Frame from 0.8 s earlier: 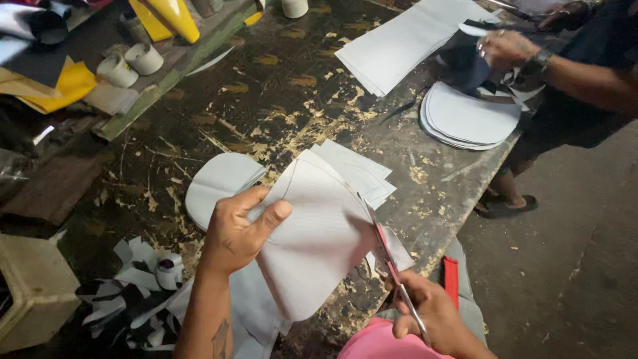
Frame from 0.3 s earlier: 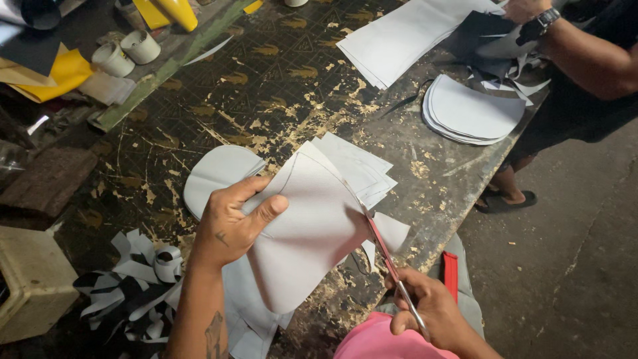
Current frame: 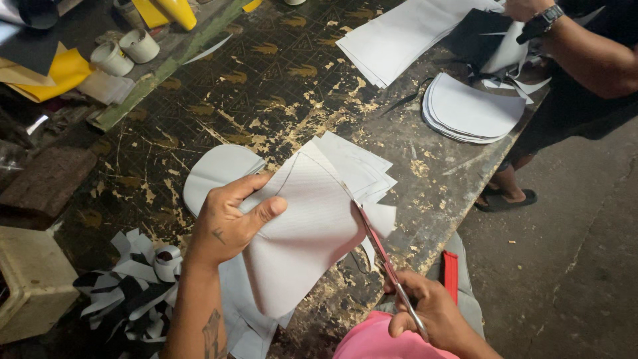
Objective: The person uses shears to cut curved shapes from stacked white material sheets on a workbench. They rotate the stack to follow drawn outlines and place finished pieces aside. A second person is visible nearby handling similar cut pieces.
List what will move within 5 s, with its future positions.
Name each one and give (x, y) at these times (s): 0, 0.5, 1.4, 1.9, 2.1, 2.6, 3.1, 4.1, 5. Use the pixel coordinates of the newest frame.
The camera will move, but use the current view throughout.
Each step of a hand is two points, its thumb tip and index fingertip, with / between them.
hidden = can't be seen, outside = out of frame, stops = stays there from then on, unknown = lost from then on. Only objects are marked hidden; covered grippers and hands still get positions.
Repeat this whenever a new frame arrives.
red and silver shears: (387, 266) (393, 273) (388, 275) (388, 278) (389, 280) (390, 278) (387, 276) (391, 282) (393, 292)
white sheet with curved outline: (302, 229) (315, 251) (306, 253) (304, 257) (304, 262) (317, 279) (312, 281) (305, 237) (288, 225)
left hand: (282, 207)/(271, 178) (309, 235)/(310, 212) (308, 242)/(316, 216) (306, 244)/(316, 214) (309, 246)/(318, 217) (330, 268)/(345, 238) (321, 260)/(332, 236) (277, 278)/(285, 278) (328, 248)/(328, 239)
right hand: (384, 326)/(387, 292) (403, 335)/(384, 284) (391, 338)/(387, 295) (388, 340)/(388, 301) (388, 341)/(390, 303) (401, 344)/(386, 295) (388, 337)/(389, 302) (388, 334)/(388, 308) (395, 357)/(386, 307)

